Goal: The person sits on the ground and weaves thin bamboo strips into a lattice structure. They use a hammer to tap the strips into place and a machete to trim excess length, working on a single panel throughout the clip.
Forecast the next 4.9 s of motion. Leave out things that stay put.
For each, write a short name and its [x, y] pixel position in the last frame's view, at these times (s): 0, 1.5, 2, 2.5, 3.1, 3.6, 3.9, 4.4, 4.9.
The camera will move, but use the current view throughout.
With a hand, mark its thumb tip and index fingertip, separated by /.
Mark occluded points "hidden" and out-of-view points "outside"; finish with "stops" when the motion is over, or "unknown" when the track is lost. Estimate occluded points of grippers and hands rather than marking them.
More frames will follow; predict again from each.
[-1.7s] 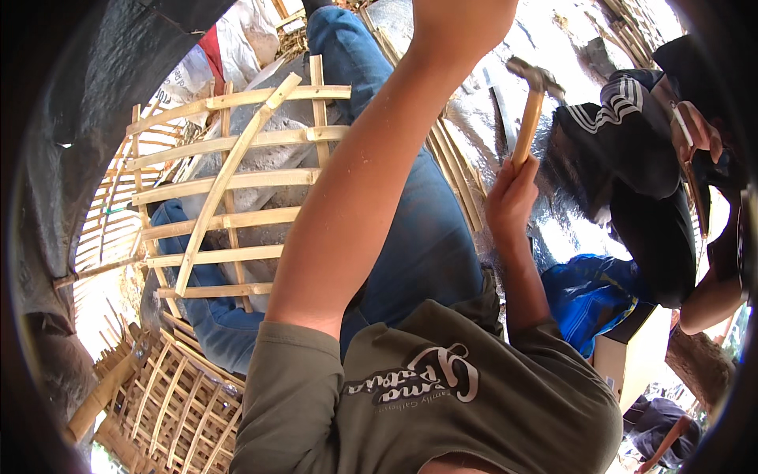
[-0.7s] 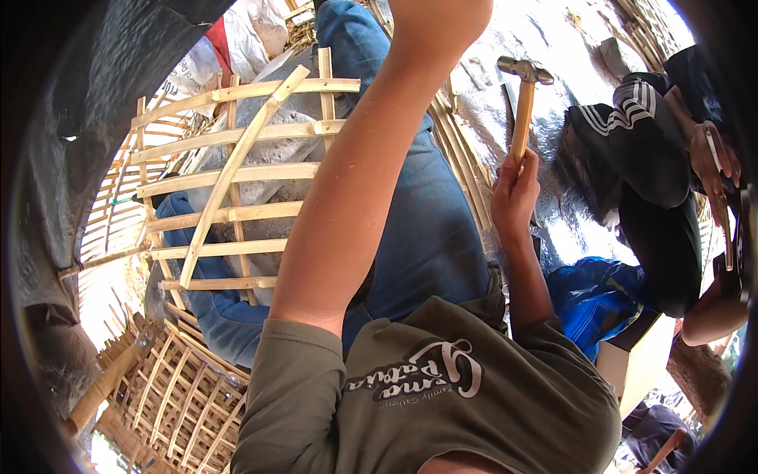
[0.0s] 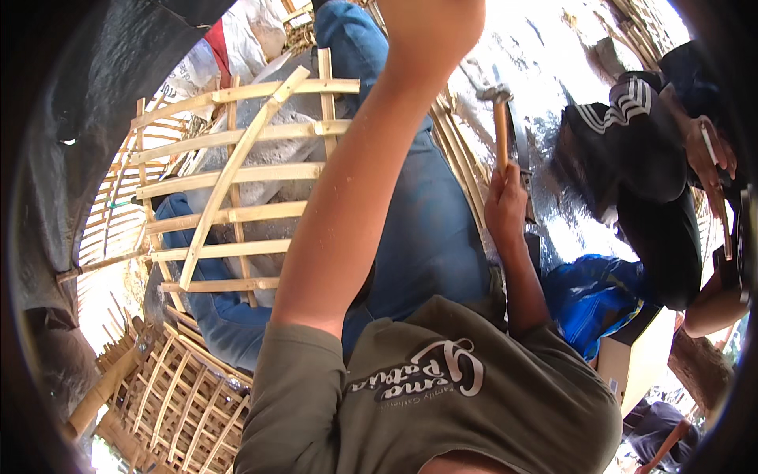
wooden-handled hammer: [501, 134] [525, 121] [508, 126] [502, 139] [495, 147] [506, 156] [503, 151] [504, 162] [494, 168]
loose bamboo strip: hidden hidden hidden outside [341, 156] [369, 161] [369, 161] [369, 161] [377, 159]
left hand: outside outside outside outside [329, 182]/[288, 130] [229, 288]/[216, 268] [212, 309]/[202, 318] [197, 275]/[196, 257] [338, 226]/[338, 223]
right hand: [497, 171]/[501, 165] [507, 156]/[512, 155] [503, 161]/[508, 162] [503, 170]/[507, 172] [496, 175]/[501, 177] [505, 180]/[506, 180] [503, 168]/[498, 174] [497, 179]/[507, 181] [429, 203]/[451, 161]

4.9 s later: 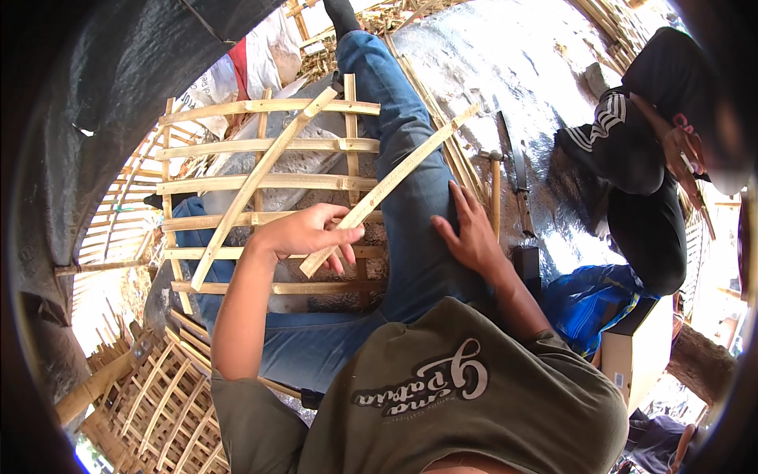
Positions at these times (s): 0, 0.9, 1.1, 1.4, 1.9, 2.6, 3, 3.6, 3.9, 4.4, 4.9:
long curved machete: [519, 169] [519, 169] [519, 169] [519, 169] [519, 169] [516, 167] [516, 163] [537, 131] [489, 158] [282, 199] [280, 195]
loose bamboo strip: [391, 181] [349, 126] [340, 135] [330, 133] [328, 130] [340, 124] [352, 145] [362, 136] [366, 120] [370, 120] [364, 115]
left hand: [362, 231]/[359, 233] [337, 222]/[347, 215] [329, 223]/[339, 213] [318, 223]/[332, 213] [335, 218]/[330, 210] [327, 217]/[337, 214] [335, 216]/[348, 217] [347, 204]/[360, 212] [349, 209]/[354, 224] [341, 223]/[338, 230] [336, 219]/[334, 226]
right hand: [440, 218]/[459, 182] [443, 213]/[456, 177] [446, 212]/[452, 178] [504, 188]/[510, 176] [524, 217]/[538, 213] [524, 194]/[536, 189] [523, 192]/[534, 196] [535, 177]/[542, 183] [478, 152]/[494, 160] [385, 189]/[383, 174] [384, 171]/[383, 155]

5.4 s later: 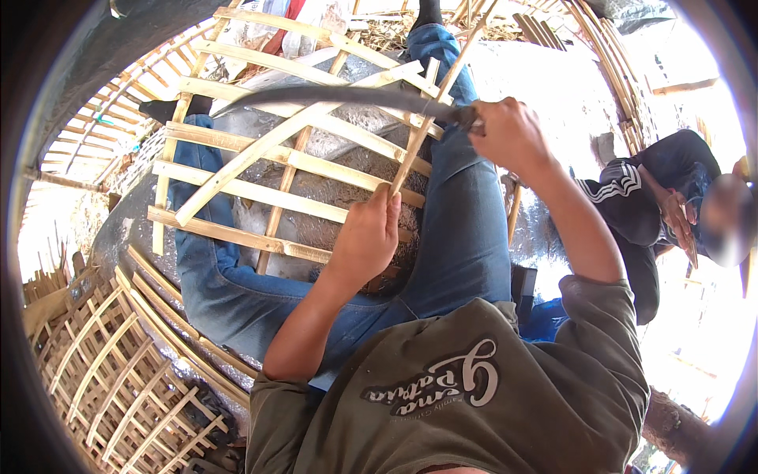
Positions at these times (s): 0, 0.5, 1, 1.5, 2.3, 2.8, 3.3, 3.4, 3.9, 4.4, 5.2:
long curved machete: [358, 95] [378, 11] outside [252, 3] [230, 8] [239, 16] [244, 23] [248, 16] [254, 5] outside outside
loose bamboo strip: [438, 100] [417, 86] [324, 61] [281, 76] [262, 74] [255, 71] [274, 72] [276, 70] [273, 70] [287, 57] [273, 54]
left hand: [400, 198]/[392, 205] [378, 192]/[373, 206] [315, 167]/[323, 179] [304, 152]/[312, 174] [284, 157]/[296, 172] [281, 159]/[295, 173] [294, 167]/[307, 177] [293, 165]/[307, 173] [289, 160]/[303, 173] [295, 149]/[308, 166] [288, 149]/[300, 163]
right hand: [478, 131]/[476, 120] [483, 53]/[487, 43] outside outside outside outside outside outside outside outside outside

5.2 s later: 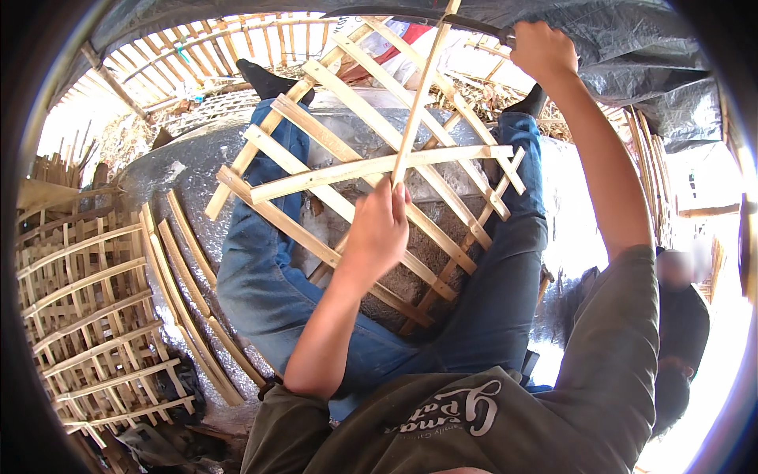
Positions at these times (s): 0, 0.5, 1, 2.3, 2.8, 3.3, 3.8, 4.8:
long curved machete: [436, 15] [445, 32] [451, 86] [504, 49] [456, 82] [469, 71] [548, 65] [560, 60]
loose bamboo strip: [422, 92] [421, 95] [426, 106] [454, 116] [476, 140] [484, 145] [488, 153] [490, 142]
left hand: [401, 185]/[403, 201] [400, 192]/[401, 206] [402, 199]/[403, 215] [414, 214]/[409, 227] [424, 232]/[418, 240] [426, 234]/[420, 241] [437, 235]/[430, 244] [437, 233]/[431, 243]
right hand: [519, 48]/[518, 37] [540, 67]/[534, 50] [535, 86]/[528, 73] [547, 91]/[536, 61] [526, 106]/[509, 91] [540, 100]/[531, 84] [540, 83]/[546, 70] [547, 74]/[550, 67]

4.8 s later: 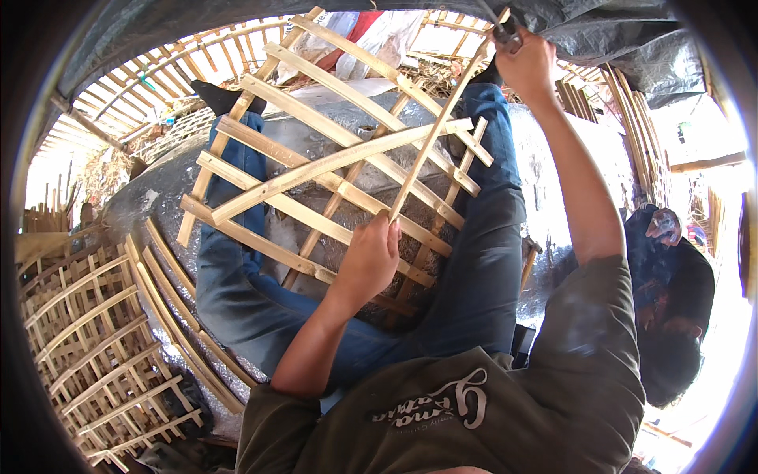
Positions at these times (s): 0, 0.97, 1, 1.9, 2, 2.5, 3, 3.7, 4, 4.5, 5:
long curved machete: [489, 14] [568, 174] [565, 175] [545, 218] [545, 218] [545, 218] [545, 218] [545, 218] [545, 218] [545, 218] hidden
loose bamboo strip: [442, 118] [444, 131] [443, 131] [447, 123] [453, 122] [457, 124] [453, 128] [438, 118] [446, 118] [439, 114] [441, 109]
left hand: [397, 221]/[394, 232] [412, 235]/[399, 248] [412, 236]/[400, 249] [401, 228]/[390, 226] [400, 228]/[390, 224] [396, 228]/[384, 223] [407, 231]/[391, 226] [397, 208]/[388, 228] [391, 207]/[382, 229] [394, 217]/[384, 233] [401, 178]/[399, 148]
right hand: [499, 38]/[502, 30] [542, 215]/[548, 227] [540, 219]/[546, 230] [558, 183]/[560, 187] [578, 132]/[574, 137] [511, 74]/[516, 76] [508, 72]/[503, 64] [491, 67]/[490, 61] [505, 70]/[505, 65] [492, 70]/[500, 71] [473, 120]/[475, 118]

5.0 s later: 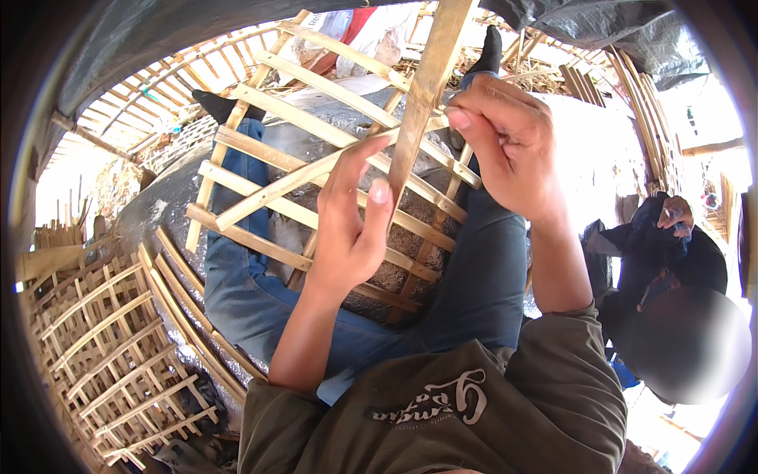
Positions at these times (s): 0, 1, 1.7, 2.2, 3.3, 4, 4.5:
loose bamboo strip: [420, 104] [416, 154] [314, 167] [308, 169] [303, 177] [333, 196] [351, 195]
left hand: [383, 178]/[383, 147] [359, 166]/[398, 189] [298, 156]/[327, 171] [284, 162]/[316, 178] [274, 164]/[308, 180] [344, 182]/[334, 157] [367, 188]/[365, 160]
right hand: [451, 114]/[453, 111] [513, 146]/[518, 129] [467, 10]/outside [335, 114]/[326, 102] [422, 41]/[438, 0] [501, 206]/[530, 189] [505, 206]/[525, 187]

